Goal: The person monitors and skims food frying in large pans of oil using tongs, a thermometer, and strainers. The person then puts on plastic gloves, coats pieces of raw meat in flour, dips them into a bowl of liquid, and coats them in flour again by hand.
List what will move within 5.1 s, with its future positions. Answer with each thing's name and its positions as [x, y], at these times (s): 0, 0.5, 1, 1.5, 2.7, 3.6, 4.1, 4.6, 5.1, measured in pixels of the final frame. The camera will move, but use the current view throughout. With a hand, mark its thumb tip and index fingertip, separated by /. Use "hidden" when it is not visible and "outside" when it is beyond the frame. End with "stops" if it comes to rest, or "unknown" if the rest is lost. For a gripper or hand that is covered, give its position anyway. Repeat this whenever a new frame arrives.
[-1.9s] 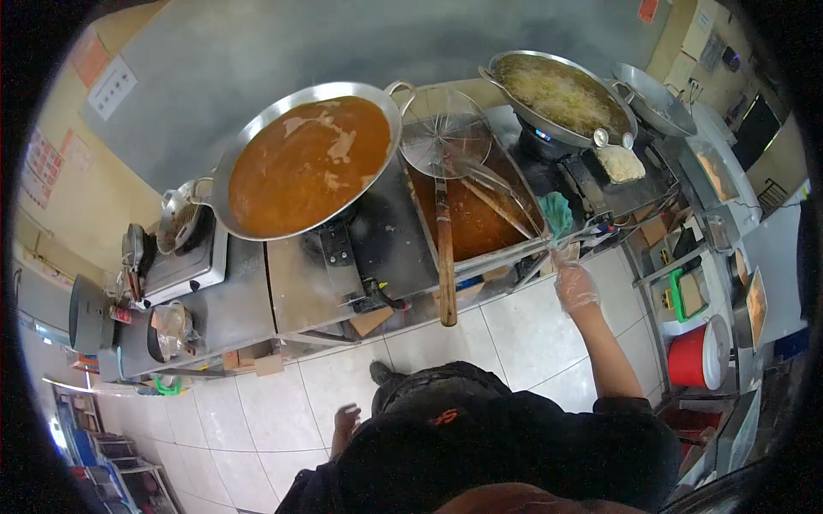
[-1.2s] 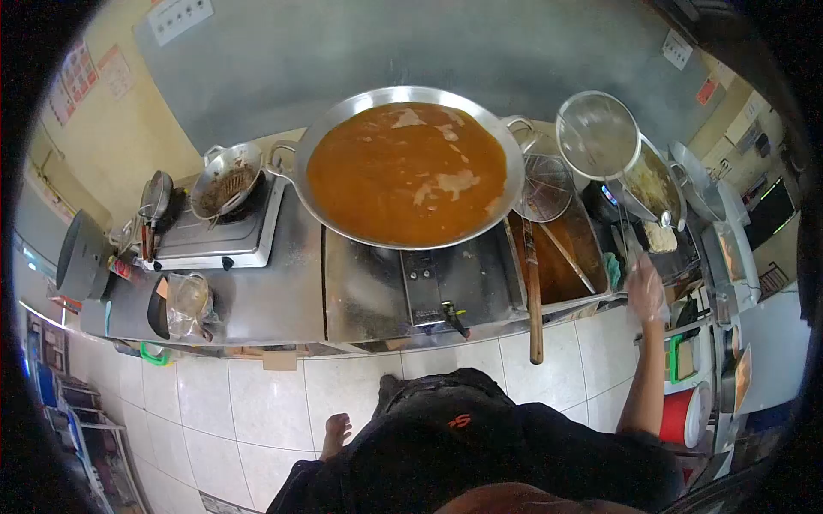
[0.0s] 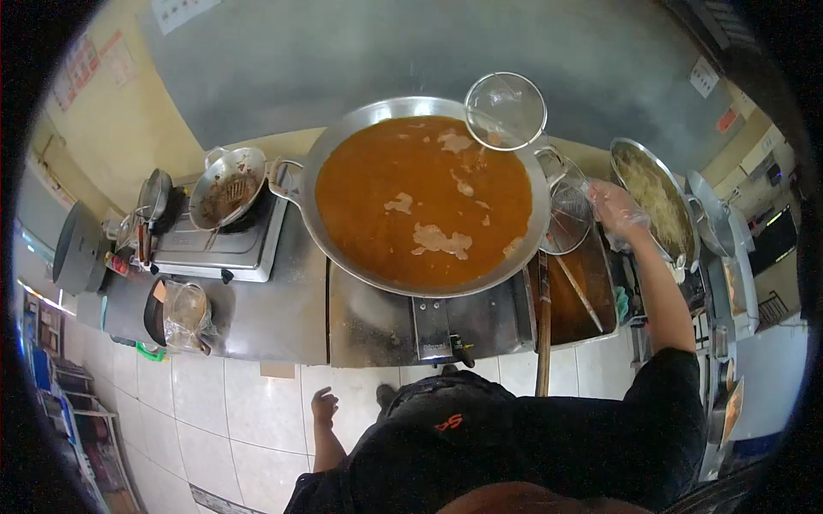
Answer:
fine-mesh metal strainer: [505, 112] [470, 143] [425, 222] [374, 240] [602, 231] [629, 249] [496, 106] [488, 214] [357, 209]
left hand: [337, 398]/[332, 389] [374, 452]/[370, 450] [355, 427]/[353, 424] [335, 406]/[334, 402] [389, 454]/[389, 453] [356, 428]/[356, 422] [364, 418]/[362, 414] [366, 433]/[369, 433] [355, 411]/[355, 408]
right hand: [596, 194]/[591, 187] [559, 189]/[551, 184] [548, 269]/[551, 274] [505, 317]/[522, 334] [636, 354]/[635, 340] [628, 374]/[634, 356] [599, 192]/[589, 172] [528, 218]/[532, 220] [480, 283]/[487, 294]

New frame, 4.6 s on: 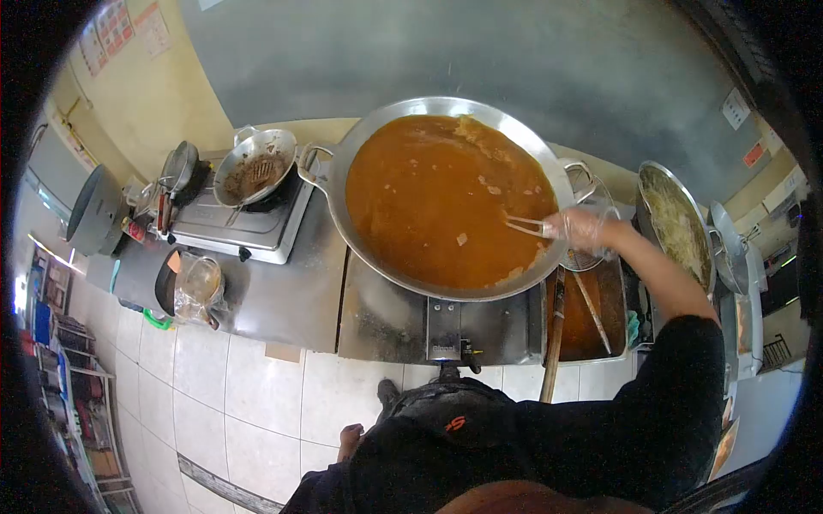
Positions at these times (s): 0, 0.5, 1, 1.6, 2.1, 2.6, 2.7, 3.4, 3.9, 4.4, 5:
fine-mesh metal strainer: [514, 222] [386, 203] [401, 233] [537, 251] [603, 292] [597, 301] [606, 296] [490, 105] [555, 253] [416, 232] [443, 244]
left hand: [363, 426]/[366, 425] [355, 402]/[356, 399] [327, 414]/[328, 406] [359, 420]/[360, 412] [359, 418]/[360, 413] [357, 395]/[360, 392] [355, 396]/[356, 392] [384, 410]/[381, 409] [369, 412]/[368, 408] [356, 404]/[355, 393] [347, 396]/[345, 388]
right hand: [553, 231]/[557, 234] [500, 291]/[506, 303] [509, 343]/[517, 350] [630, 370]/[622, 363] [634, 395]/[640, 369] [621, 414]/[625, 391] [629, 413]/[633, 388] [605, 171]/[598, 158] [595, 257]/[605, 266] [542, 312]/[552, 325] [560, 351]/[567, 363]

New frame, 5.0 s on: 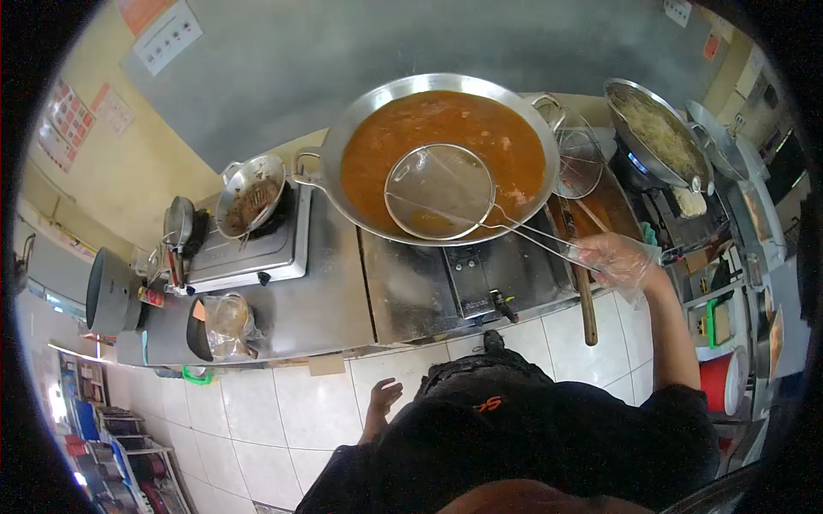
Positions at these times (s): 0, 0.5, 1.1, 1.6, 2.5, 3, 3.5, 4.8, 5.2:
fine-mesh metal strainer: [440, 193] [511, 83] [497, 142] [399, 186] [482, 169] [476, 58] [553, 163] [457, 149] [500, 66]
left hand: [398, 385]/[395, 379] [411, 396]/[409, 388] [430, 417]/[425, 410] [418, 395]/[414, 388] [409, 402]/[409, 389] [404, 364]/[405, 360] [432, 401]/[431, 396] [402, 383]/[399, 377] [418, 402]/[413, 393]
right hand: [580, 255]/[591, 268] [625, 177]/[616, 160] [537, 141]/[532, 140] [528, 213]/[542, 226] [614, 251]/[608, 242] [593, 107]/[578, 85] [593, 161]/[599, 167] [599, 219]/[589, 217] [606, 138]/[601, 133]

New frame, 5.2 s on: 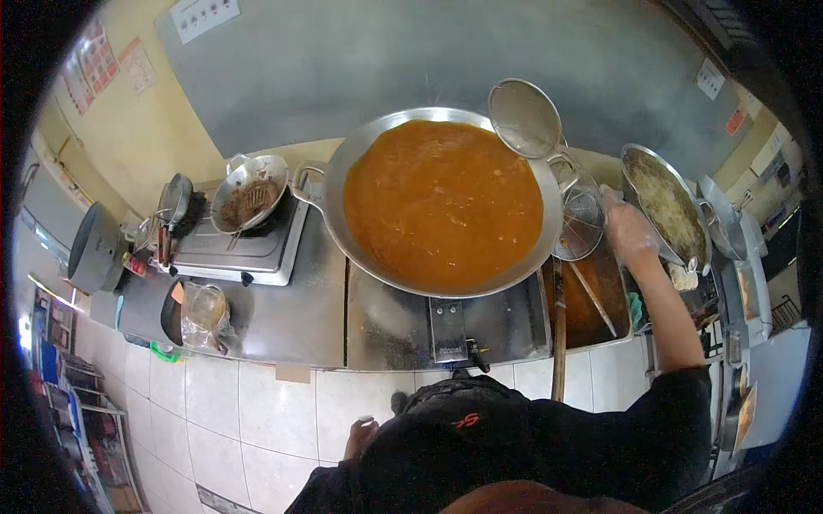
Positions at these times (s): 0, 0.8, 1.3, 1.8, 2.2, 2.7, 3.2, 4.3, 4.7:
fine-mesh metal strainer: [525, 120] [416, 225] [427, 244] [595, 274] [622, 307] [665, 274] [652, 291] [716, 198] [712, 236]
left hand: [377, 430]/[373, 419] [383, 436]/[382, 427] [392, 408]/[394, 393] [415, 422]/[420, 418] [549, 418]/[549, 413] [510, 423]/[508, 425] [565, 420]/[563, 416] [589, 419]/[587, 416] [589, 396]/[586, 395]
right hand: [614, 214]/[609, 206] [531, 276]/[541, 287] [551, 330]/[559, 342] [631, 386]/[622, 395] [607, 381]/[605, 381] [649, 365]/[655, 347] [667, 346]/[666, 330] [733, 242]/[732, 239] [733, 253]/[733, 255]

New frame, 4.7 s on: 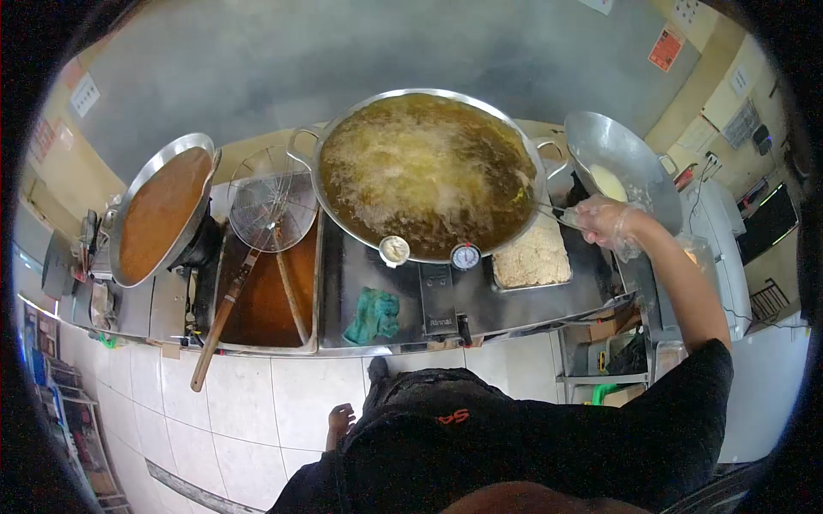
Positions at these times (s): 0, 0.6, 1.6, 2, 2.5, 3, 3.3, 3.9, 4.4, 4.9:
fine-mesh metal strainer: [514, 195] [458, 180] [464, 118] [451, 129] [445, 125] [431, 130] [462, 112] [491, 133] [343, 188] [273, 272]
left hand: [351, 408]/[352, 407] [348, 400]/[348, 406] [338, 405]/[339, 404] [338, 406]/[338, 404] [342, 415]/[342, 414] [338, 402]/[338, 399] [341, 414]/[340, 411] [352, 400]/[354, 390] [356, 418]/[355, 415] [374, 434]/[380, 429]
right hand: [585, 225]/[584, 228] [524, 195]/[518, 194] [555, 186]/[553, 183] [578, 211]/[564, 191] [592, 250]/[575, 219] [550, 234]/[542, 203] [565, 216]/[559, 191] [568, 245]/[561, 239] [440, 324]/[427, 315] [315, 336]/[309, 333]

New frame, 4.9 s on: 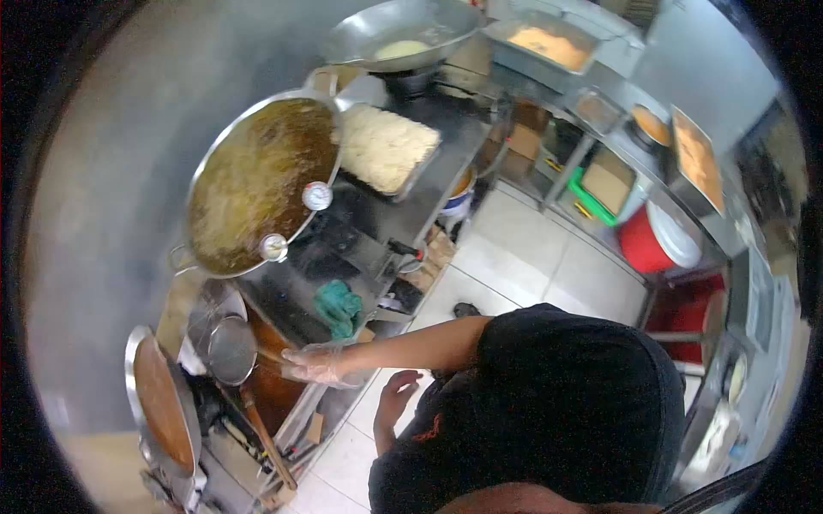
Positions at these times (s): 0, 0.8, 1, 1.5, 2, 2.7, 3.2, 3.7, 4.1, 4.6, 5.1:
clear plastic glove: hidden hidden hidden hidden [700, 407] [703, 445] [717, 438] [727, 421] [734, 399] [736, 400] [752, 378]
left hand: [421, 386]/[422, 378] [596, 380]/[601, 374] [654, 378]/[655, 376] [686, 386]/[687, 393] [704, 397]/[704, 404] [706, 438]/[704, 437] [721, 428]/[721, 427] [734, 406]/[737, 407] [737, 388]/[742, 394] [734, 395]/[738, 399] [754, 373]/[752, 378]
right hand: [297, 361]/[296, 365] [617, 404]/[609, 408] [641, 427]/[633, 429] [688, 409]/[684, 409] [701, 414]/[698, 414] [701, 461]/[693, 454] [708, 453]/[715, 448] [723, 430]/[721, 434] [728, 410]/[729, 411] [732, 415]/[735, 414] [744, 386]/[745, 389]

